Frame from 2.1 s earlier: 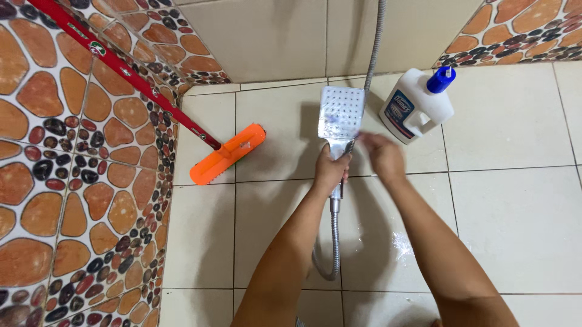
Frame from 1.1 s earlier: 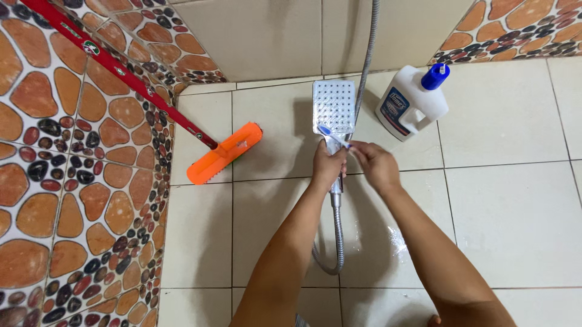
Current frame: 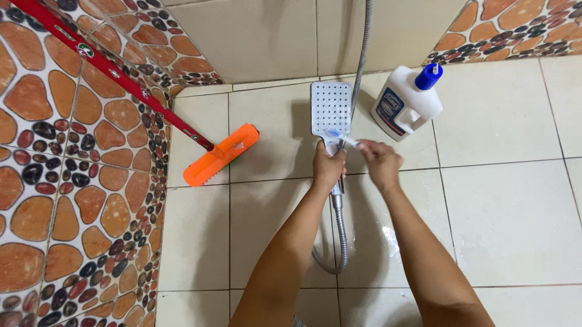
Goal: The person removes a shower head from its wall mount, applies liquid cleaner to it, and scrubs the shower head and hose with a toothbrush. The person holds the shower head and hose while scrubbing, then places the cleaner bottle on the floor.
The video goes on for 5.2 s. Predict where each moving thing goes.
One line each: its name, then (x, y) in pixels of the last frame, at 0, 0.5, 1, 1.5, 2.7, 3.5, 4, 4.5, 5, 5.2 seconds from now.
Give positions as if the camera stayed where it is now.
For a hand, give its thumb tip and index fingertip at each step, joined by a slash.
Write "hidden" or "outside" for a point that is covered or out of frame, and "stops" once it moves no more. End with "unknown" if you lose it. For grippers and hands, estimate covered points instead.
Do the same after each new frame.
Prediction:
blue and white toothbrush: (352, 143) (359, 139) (370, 128) (372, 120) (349, 123) (353, 103) (361, 102) (358, 109) (341, 132) (355, 124)
right hand: (369, 144)/(368, 140) (372, 142)/(371, 139) (374, 138)/(375, 134) (372, 131)/(373, 130) (357, 124)/(368, 124) (370, 106)/(373, 109) (367, 113)/(370, 117) (365, 118)/(366, 118) (362, 129)/(364, 129) (369, 128)/(373, 129)

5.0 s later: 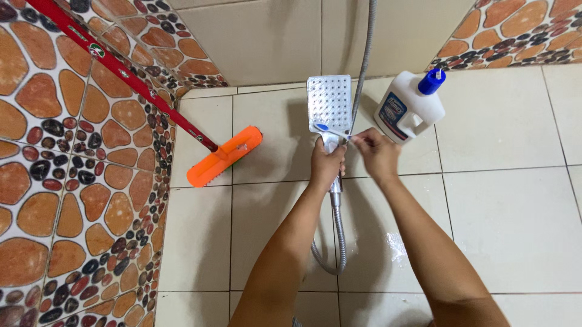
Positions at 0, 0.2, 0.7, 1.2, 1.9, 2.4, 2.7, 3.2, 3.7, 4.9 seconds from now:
chrome square shower head with hose: (330, 117) (331, 117) (330, 116) (337, 118) (342, 116) (349, 119) (346, 117) (344, 114) (345, 115) (330, 114)
blue and white toothbrush: (344, 135) (358, 127) (365, 131) (375, 124) (359, 137) (366, 101) (364, 106) (356, 117) (361, 114) (356, 137)
right hand: (364, 133)/(367, 132) (372, 132)/(375, 133) (370, 141)/(373, 144) (384, 129)/(387, 129) (373, 135)/(380, 136) (371, 106)/(382, 110) (369, 105)/(378, 106) (368, 120)/(375, 119) (371, 118)/(378, 117) (374, 141)/(377, 141)

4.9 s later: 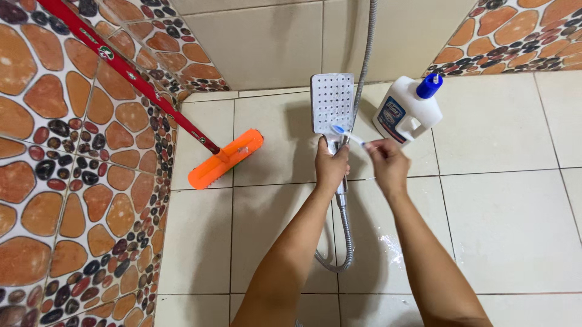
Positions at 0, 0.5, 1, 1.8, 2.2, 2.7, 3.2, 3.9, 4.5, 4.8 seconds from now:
chrome square shower head with hose: (332, 118) (334, 120) (335, 118) (348, 120) (346, 121) (341, 111) (349, 108) (345, 106) (343, 113) (345, 113)
blue and white toothbrush: (357, 140) (362, 144) (361, 147) (373, 98) (358, 113) (376, 108) (374, 103) (373, 99) (375, 86) (377, 90)
left hand: (349, 146)/(339, 142) (350, 147)/(340, 143) (351, 149)/(341, 141) (358, 152)/(349, 143) (357, 153)/(349, 143) (346, 145)/(336, 127) (344, 147)/(334, 118) (343, 148)/(334, 124) (349, 144)/(343, 131) (352, 144)/(346, 130)
right hand: (376, 144)/(378, 144) (377, 150)/(378, 151) (374, 152)/(376, 153) (379, 112)/(380, 115) (371, 119)/(372, 121) (384, 120)/(385, 113) (388, 106)/(394, 98) (382, 106)/(386, 101) (388, 95)/(389, 94) (387, 101)/(387, 100)

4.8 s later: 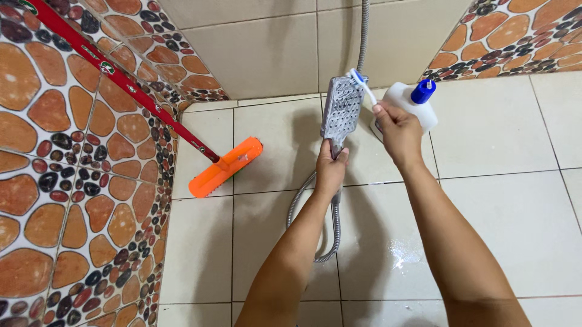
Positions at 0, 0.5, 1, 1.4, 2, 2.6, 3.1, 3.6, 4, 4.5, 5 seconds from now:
chrome square shower head with hose: (341, 119) (328, 118) (330, 115) (337, 118) (340, 118) (325, 113) (328, 114) (328, 113) (328, 110) (317, 107) (329, 109)
blue and white toothbrush: (371, 95) (361, 127) (367, 127) (373, 99) (364, 90) (357, 131) (359, 137) (376, 121) (375, 123) (357, 144) (358, 122)
left hand: (348, 149)/(342, 136) (331, 138)/(335, 145) (329, 132)/(338, 154) (332, 134)/(344, 157) (333, 136)/(347, 155) (321, 132)/(333, 149) (323, 133)/(340, 147) (329, 131)/(345, 135) (323, 130)/(346, 130) (322, 129)/(328, 129) (344, 144)/(333, 124)
right hand: (381, 107)/(381, 106) (371, 133)/(370, 128) (379, 127)/(377, 123) (380, 109)/(381, 105) (376, 98)/(379, 91) (368, 135)/(369, 127) (370, 145)/(367, 140) (382, 132)/(379, 127) (380, 137)/(377, 132) (368, 149)/(369, 141) (367, 130)/(369, 123)

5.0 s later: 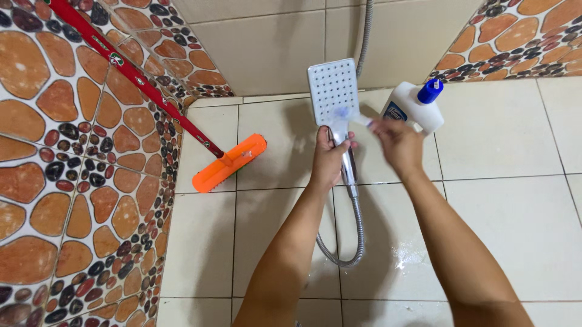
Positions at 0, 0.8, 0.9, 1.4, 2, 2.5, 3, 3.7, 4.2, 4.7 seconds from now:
chrome square shower head with hose: (335, 106) (334, 116) (340, 116) (344, 116) (338, 120) (338, 122) (340, 121) (335, 120) (337, 120) (340, 119)
blue and white toothbrush: (364, 120) (352, 132) (369, 114) (356, 114) (346, 107) (351, 103) (365, 97) (353, 116) (347, 129) (373, 120)
left hand: (349, 142)/(338, 122) (353, 146)/(343, 132) (356, 147)/(346, 134) (359, 146)/(349, 136) (358, 146)/(347, 135) (356, 147)/(346, 134) (355, 146)/(345, 132) (355, 147)/(345, 135) stops
right hand: (372, 128)/(374, 122) (370, 134)/(370, 130) (373, 123)/(373, 118) (374, 113)/(378, 106) (362, 116)/(361, 111) (363, 113)/(361, 110) (366, 111)/(365, 107) (366, 125)/(365, 122) (366, 133)/(365, 130) (379, 135)/(378, 132)

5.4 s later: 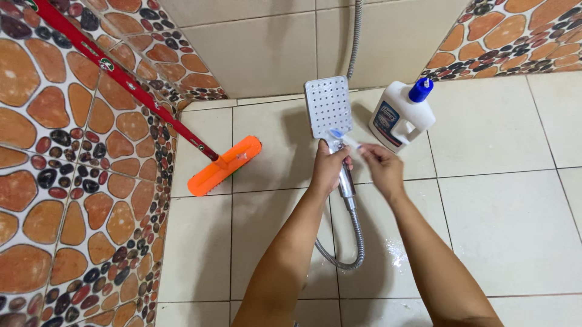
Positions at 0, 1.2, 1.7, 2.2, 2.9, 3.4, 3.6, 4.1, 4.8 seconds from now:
chrome square shower head with hose: (331, 121) (330, 120) (330, 119) (331, 120) (329, 120) (335, 119) (338, 120) (343, 122) (347, 125)
blue and white toothbrush: (354, 144) (366, 133) (370, 134) (371, 135) (353, 147) (362, 128) (371, 112) (353, 125) (363, 109)
left hand: (349, 147)/(341, 139) (349, 148)/(338, 140) (349, 151)/(338, 141) (351, 150)/(341, 140) (351, 150)/(341, 140) (354, 153)/(346, 139) (354, 155)/(347, 140) (357, 158)/(352, 143) (359, 160)/(353, 146)
right hand: (367, 148)/(367, 144) (372, 145)/(373, 139) (374, 144)/(374, 139) (374, 144)/(376, 139) (370, 149)/(371, 144) (373, 135)/(375, 130) (377, 123)/(378, 118) (369, 116)/(370, 115) (371, 109)/(378, 107)

